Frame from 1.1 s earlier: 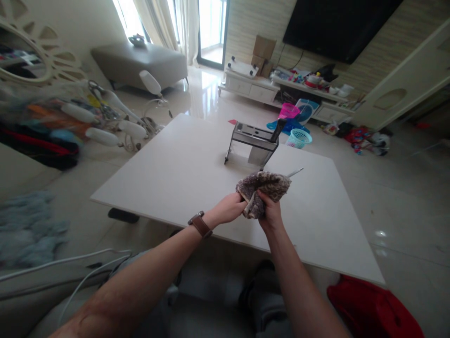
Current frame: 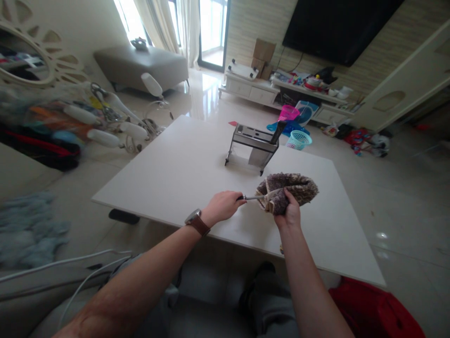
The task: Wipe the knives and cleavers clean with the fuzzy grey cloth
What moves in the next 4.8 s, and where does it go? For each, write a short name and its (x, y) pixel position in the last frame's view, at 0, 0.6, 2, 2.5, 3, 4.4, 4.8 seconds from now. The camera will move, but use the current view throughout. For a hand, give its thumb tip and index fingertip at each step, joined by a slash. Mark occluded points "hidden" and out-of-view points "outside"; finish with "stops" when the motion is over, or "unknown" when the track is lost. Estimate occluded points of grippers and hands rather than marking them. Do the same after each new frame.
fuzzy grey cloth: (286, 191) (284, 191) (284, 190) (264, 191) stops
black-handled honing steel: (257, 197) (260, 199) (261, 195) (266, 189) stops
left hand: (246, 201)/(241, 204) (250, 203)/(244, 207) (252, 204)/(249, 207) (254, 205)/(258, 202) (253, 205)/(255, 206) stops
right hand: (282, 189)/(283, 187) (281, 189)/(282, 187) (280, 187)/(279, 185) (258, 193)/(263, 188) stops

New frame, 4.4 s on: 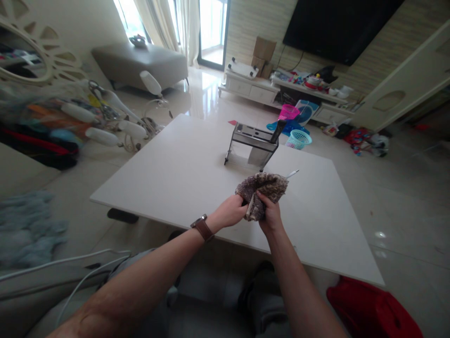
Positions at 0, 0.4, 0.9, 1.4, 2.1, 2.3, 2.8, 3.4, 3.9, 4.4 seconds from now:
fuzzy grey cloth: (262, 191) (262, 191) (289, 189) (292, 190) (271, 191) (280, 190) (296, 190) (267, 190) (278, 190) (291, 189)
black-handled honing steel: (264, 190) (264, 190) (264, 199) (262, 198) (269, 193) (263, 195) (256, 194) (268, 187) (261, 193) (253, 193)
left hand: (253, 204)/(254, 206) (253, 204)/(253, 207) (251, 208)/(249, 203) (250, 204)/(244, 204) (248, 204)/(249, 200) (251, 203)/(250, 195) (242, 194)/(240, 197) (252, 196)/(252, 200) (250, 199)/(249, 196) (240, 195)/(240, 198)
right hand: (257, 192)/(260, 189) (257, 192)/(261, 189) (285, 188)/(285, 186) (289, 187)/(288, 186) (265, 190)/(269, 189) (275, 188)/(276, 186) (294, 188)/(292, 186) (259, 191)/(264, 189) (273, 188)/(277, 187) (286, 189)/(289, 188)

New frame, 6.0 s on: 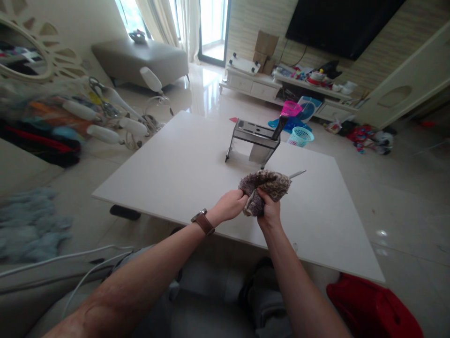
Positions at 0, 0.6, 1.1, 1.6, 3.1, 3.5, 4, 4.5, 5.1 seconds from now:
fuzzy grey cloth: (264, 188) (262, 189) (266, 190) (257, 182) (262, 187) stops
black-handled honing steel: (266, 187) (264, 189) (270, 187) (260, 181) (264, 187) stops

